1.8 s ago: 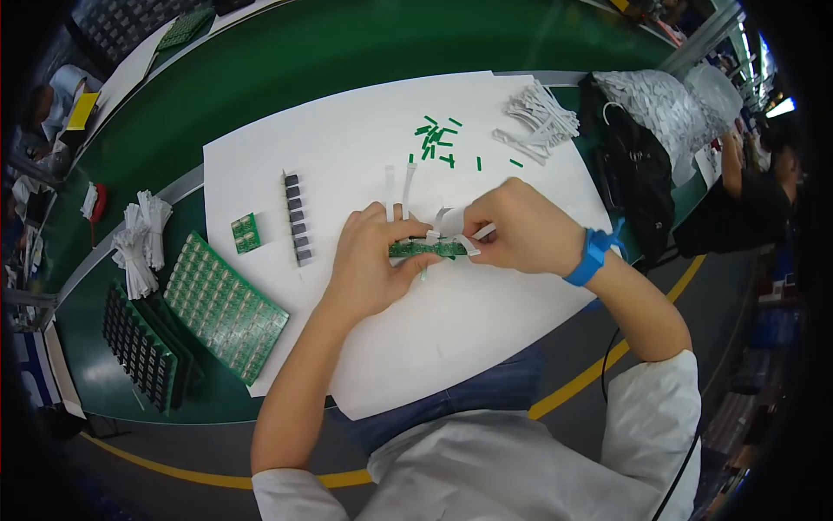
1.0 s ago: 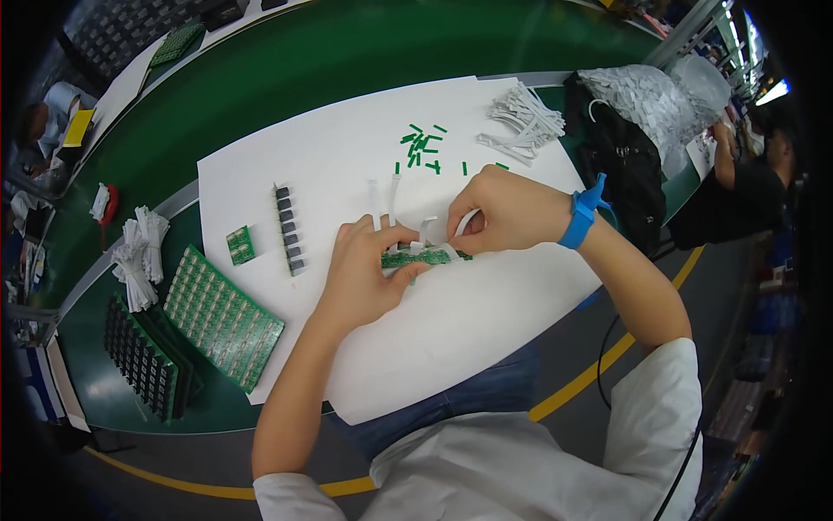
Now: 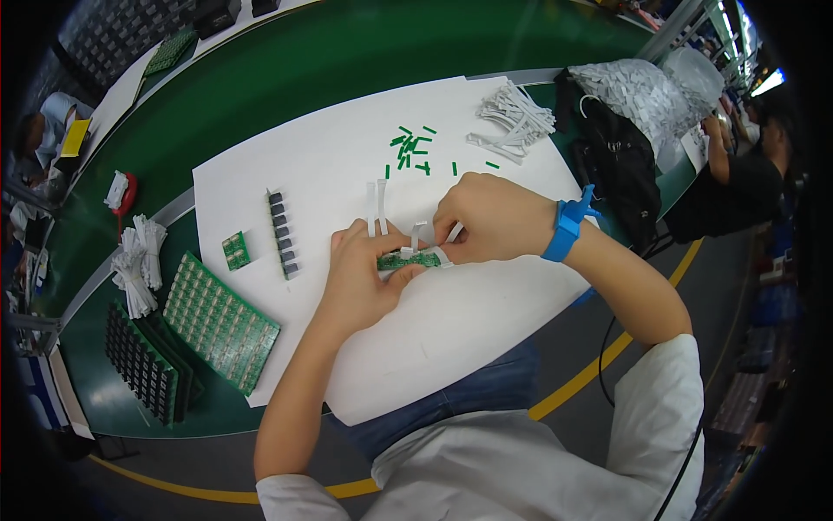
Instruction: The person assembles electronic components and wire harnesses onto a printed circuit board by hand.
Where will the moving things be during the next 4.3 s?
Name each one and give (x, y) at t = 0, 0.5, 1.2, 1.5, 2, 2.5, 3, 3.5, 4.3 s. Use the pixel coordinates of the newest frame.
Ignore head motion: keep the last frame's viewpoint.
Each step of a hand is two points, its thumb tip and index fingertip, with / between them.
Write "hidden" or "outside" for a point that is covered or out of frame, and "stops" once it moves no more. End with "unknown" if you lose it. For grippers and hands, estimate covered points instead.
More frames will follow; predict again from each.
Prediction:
green circuit board strip with black connectors: (416, 260) (417, 258) (401, 243) (406, 244) (397, 264) (387, 257) (379, 293) (402, 255) (404, 254)
white ribbon cable: (454, 232) (451, 226) (421, 199) (421, 199) (431, 234) (426, 223) (424, 273) (438, 215) (440, 220)
white ribbon cable: hidden hidden (483, 144) (483, 144) (466, 202) (459, 245) (461, 244) (472, 235) hidden
left hand: (414, 275)/(415, 258) (416, 270)/(413, 254) (395, 262)/(372, 194) (417, 262)/(424, 237) (409, 283)/(415, 274) (374, 241)/(334, 206) (377, 306)/(364, 250) (398, 264)/(377, 244) (409, 264)/(386, 255)
right hand: (451, 248)/(448, 241) (452, 247)/(446, 237) (487, 156)/(496, 146) (492, 154)/(499, 149) (477, 209)/(480, 202) (450, 259)/(445, 251) (451, 260)/(447, 253) (474, 244)/(473, 240) (459, 240)/(462, 233)

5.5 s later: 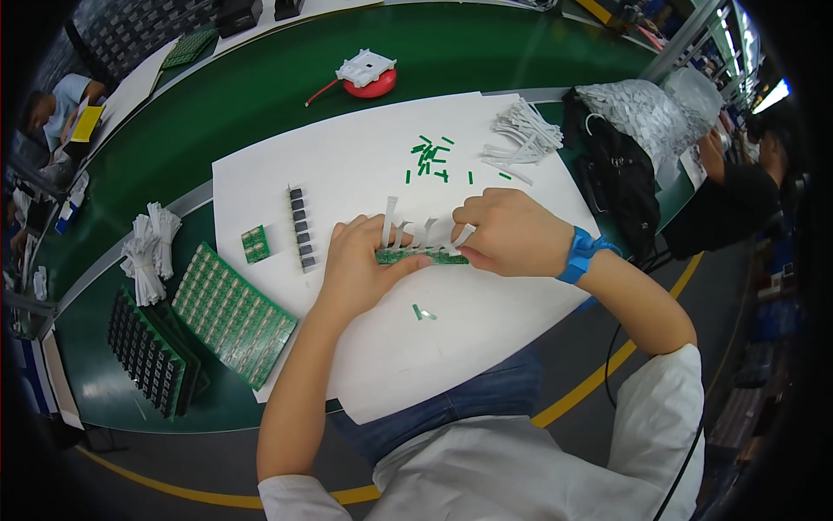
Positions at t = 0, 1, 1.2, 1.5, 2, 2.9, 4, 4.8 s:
white ribbon cable: hidden hidden hidden hidden hidden hidden (489, 232) (457, 218)
left hand: (428, 267)/(405, 252) (430, 267)/(407, 253) (429, 268)/(408, 254) (427, 271)/(408, 254) (426, 269)/(405, 256) (421, 274)/(404, 256) (412, 268)/(400, 255) (410, 260)/(402, 247)
right hand: (470, 256)/(479, 250) (478, 251)/(475, 245) (477, 252)/(472, 246) (477, 245)/(483, 240) (471, 245)/(471, 240) (470, 248)/(470, 244) (476, 255)/(459, 229) (451, 239)/(431, 236)

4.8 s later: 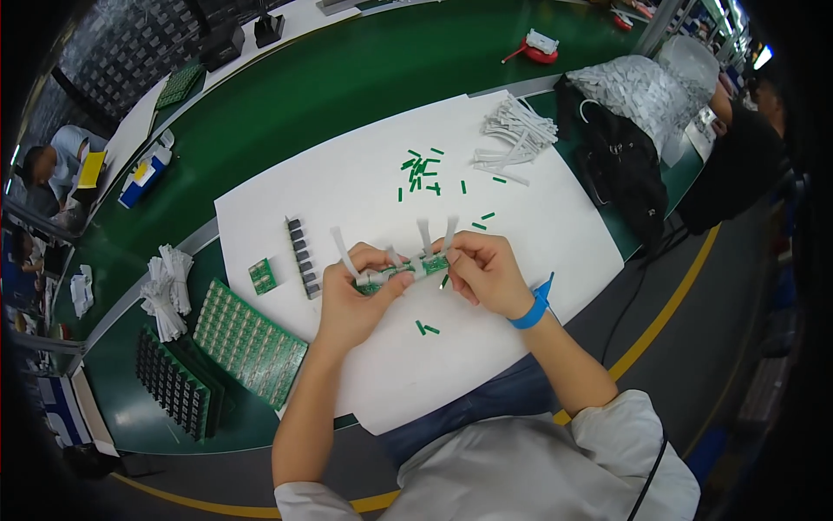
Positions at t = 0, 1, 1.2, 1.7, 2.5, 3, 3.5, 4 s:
green circuit board strip with black connectors: (402, 272) (517, 225) (519, 228) (495, 242) (438, 273) (452, 236) (457, 227) (462, 220)
left hand: (407, 279)/(399, 267) (425, 298)/(431, 278) (427, 301)/(434, 283) (424, 302)/(429, 287) (408, 276)/(410, 273) (398, 275)/(399, 268) (410, 282)/(407, 273) (426, 282)/(417, 247)
right hand: (446, 253)/(426, 253) (514, 212)/(522, 202) (519, 225)/(545, 226) (514, 226)/(514, 216) (426, 287)/(431, 274) (456, 242)/(454, 225) (479, 246)/(471, 238) (465, 230)/(469, 220)

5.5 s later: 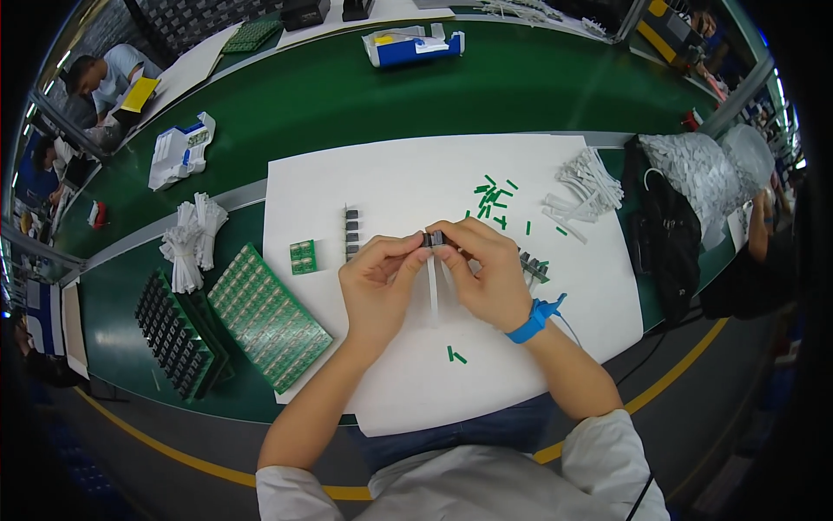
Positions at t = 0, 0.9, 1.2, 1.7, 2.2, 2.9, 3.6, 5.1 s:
small connector board with white ribbon cable: (439, 238) (439, 243) (443, 254) (449, 274) (440, 250) (503, 279) (558, 305) (598, 307)
small connector board with white ribbon cable: (427, 240) (426, 246) (433, 258) (440, 276) (433, 251) (427, 253) (473, 257) (473, 257)
left hand: (421, 255)/(420, 231) (429, 257)/(426, 232) (428, 267)/(428, 252) (432, 279)/(437, 267) (430, 260)/(431, 253) (416, 257)/(417, 247) (463, 302)/(464, 295) (577, 325)/(604, 299)
right hand: (442, 250)/(434, 228) (442, 257)/(438, 232) (441, 264)/(435, 247) (450, 261)/(443, 263) (445, 259)/(444, 250) (465, 249)/(456, 228) (549, 317)/(563, 306) (594, 322)/(600, 316)

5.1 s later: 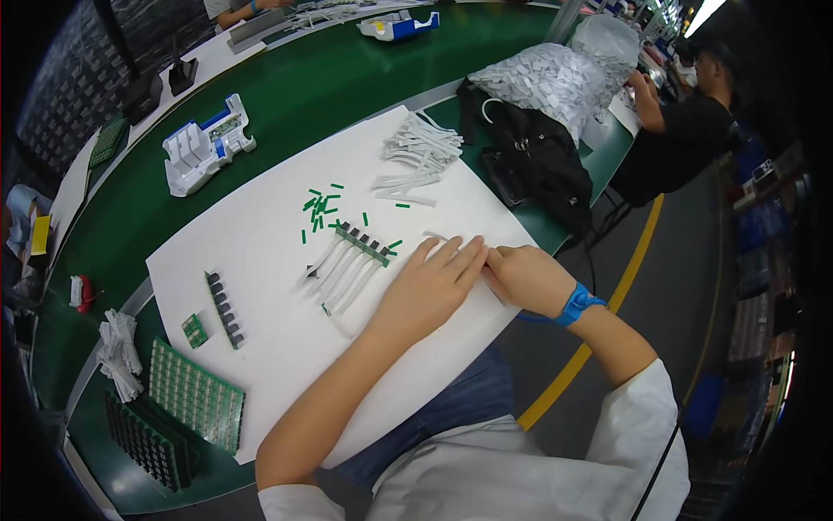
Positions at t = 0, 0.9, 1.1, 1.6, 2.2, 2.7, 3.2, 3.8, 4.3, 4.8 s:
green circuit board strip with black connectors: (363, 244) (363, 244) (363, 244) (363, 244) (321, 264) (219, 266) (247, 263) (267, 266) (265, 288) (307, 272)
small connector board with white ribbon cable: (487, 257) (486, 249) (521, 227) (615, 204) (442, 291) (442, 247) (561, 200) (631, 171) (610, 127) (610, 127)
small connector board with white ribbon cable: (311, 272) (311, 272) (311, 272) (311, 272) (311, 272) (311, 272) (307, 279) (621, 181) hidden hidden
left hand: (466, 285)/(481, 249) (450, 276)/(465, 243) (447, 267)/(461, 228) (392, 268)/(375, 209) (322, 288)/(296, 240) (196, 268)/(210, 256) (234, 262)/(246, 236) (247, 273)/(260, 259) (238, 299)/(249, 271) (293, 284)/(281, 267)
right hand: (490, 273)/(495, 264) (491, 261)/(496, 254) (524, 232)/(521, 237) (611, 208)/(609, 216) (469, 227)/(483, 227) (437, 258)/(440, 245) (310, 296)/(314, 274) (630, 162)/(626, 166) (630, 120)/(627, 126) (517, 142)/(508, 127)

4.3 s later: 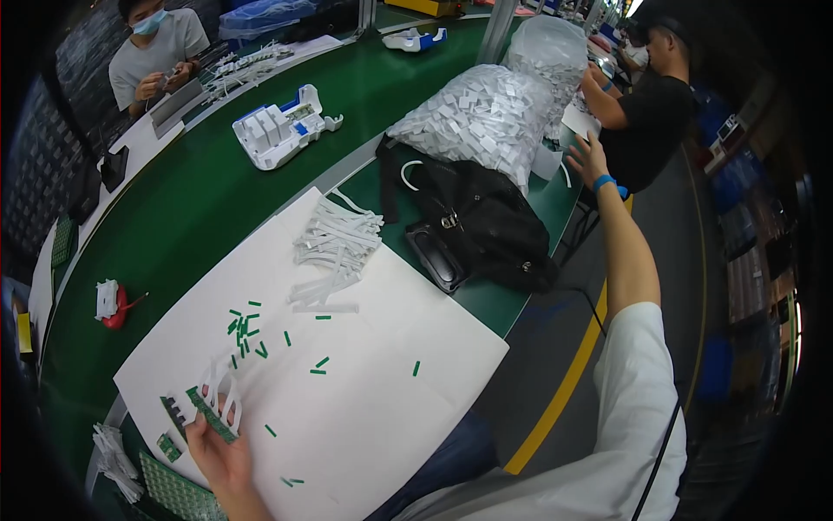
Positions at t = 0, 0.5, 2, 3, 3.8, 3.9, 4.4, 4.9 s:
green circuit board strip with black connectors: (211, 414) (247, 395) (256, 408) (262, 399) (249, 413) (247, 408) (240, 416) (242, 402)
small connector board with white ribbon cable: hidden hidden hidden hidden hidden hidden (260, 408) (290, 409)
small connector board with white ribbon cable: hidden hidden hidden hidden hidden hidden (258, 400) (263, 366)
left hand: (195, 418)/(199, 389) (237, 403)/(223, 387) (269, 409)/(254, 399) (265, 410)/(244, 395) (256, 414)/(245, 394) (245, 408)/(249, 394) (246, 413)/(253, 409) (245, 394)/(251, 393)
right hand: (587, 128)/(585, 133) (424, 242)/(412, 223) (266, 399)/(265, 390) (264, 391)/(272, 384) (252, 398)/(276, 400) (254, 395)/(276, 399) (252, 403)/(274, 410) (265, 380)/(278, 374)

